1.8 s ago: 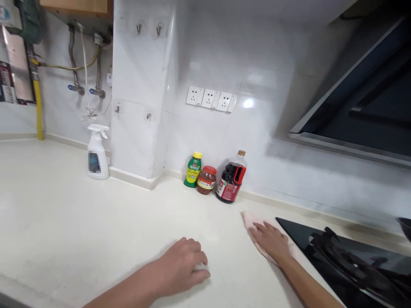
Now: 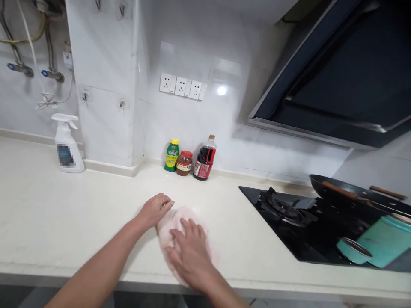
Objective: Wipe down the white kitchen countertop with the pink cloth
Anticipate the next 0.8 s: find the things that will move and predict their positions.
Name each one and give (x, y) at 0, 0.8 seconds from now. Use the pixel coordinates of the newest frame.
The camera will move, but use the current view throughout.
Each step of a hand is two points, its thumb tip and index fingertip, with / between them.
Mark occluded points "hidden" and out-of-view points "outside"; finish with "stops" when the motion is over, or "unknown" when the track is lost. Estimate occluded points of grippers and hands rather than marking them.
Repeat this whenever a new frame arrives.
pink cloth: (181, 240) (229, 282)
left hand: (172, 202)/(172, 208) outside/(237, 261)
right hand: (170, 251)/(171, 233) (259, 248)/(250, 239)

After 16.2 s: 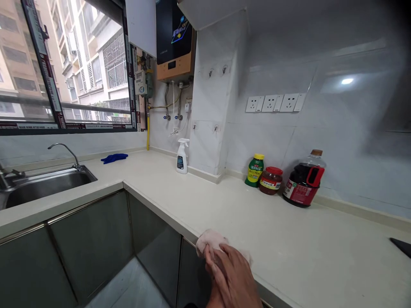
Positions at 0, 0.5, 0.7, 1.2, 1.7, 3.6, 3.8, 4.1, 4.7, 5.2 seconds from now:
pink cloth: (217, 248) (199, 232) (193, 221) (242, 270) outside (232, 254) (240, 265) outside outside outside
right hand: (220, 270)/(215, 254) (192, 242)/(189, 228) (176, 231)/(181, 220) (251, 287)/(243, 260) outside (221, 262)/(230, 249) (230, 267)/(240, 257) outside outside outside

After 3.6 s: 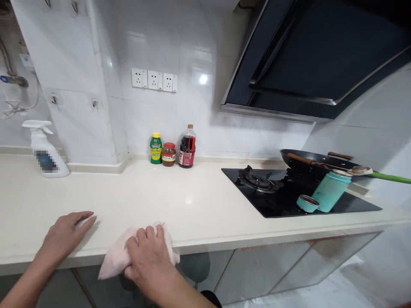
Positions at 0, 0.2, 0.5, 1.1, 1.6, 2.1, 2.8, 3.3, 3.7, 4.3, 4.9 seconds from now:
pink cloth: (136, 251) (145, 255) (218, 243) (250, 219) (239, 221) (134, 234) (236, 234) (213, 233) (248, 259) outside (274, 271)
right hand: (125, 268)/(133, 247) (136, 266)/(145, 246) (221, 237)/(223, 236) (253, 196)/(252, 197) (225, 215)/(226, 208) (112, 283)/(111, 243) (235, 218)/(230, 219) (226, 220)/(214, 216) (265, 280)/(255, 246) outside/(327, 295) (292, 231)/(282, 224)

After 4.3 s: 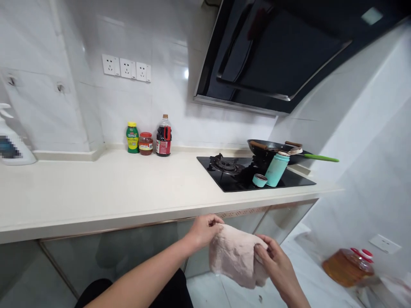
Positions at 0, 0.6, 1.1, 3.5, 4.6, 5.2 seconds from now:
pink cloth: (237, 255) (217, 226) (204, 203) (190, 180) (209, 199) (126, 209)
left hand: (221, 230)/(225, 229) (201, 199)/(201, 199) (137, 193)/(139, 192) unknown
right hand: (257, 246)/(256, 241) (232, 195)/(230, 193) (193, 204)/(200, 193) (179, 180)/(184, 173) (198, 200)/(203, 189) (102, 222)/(111, 195)

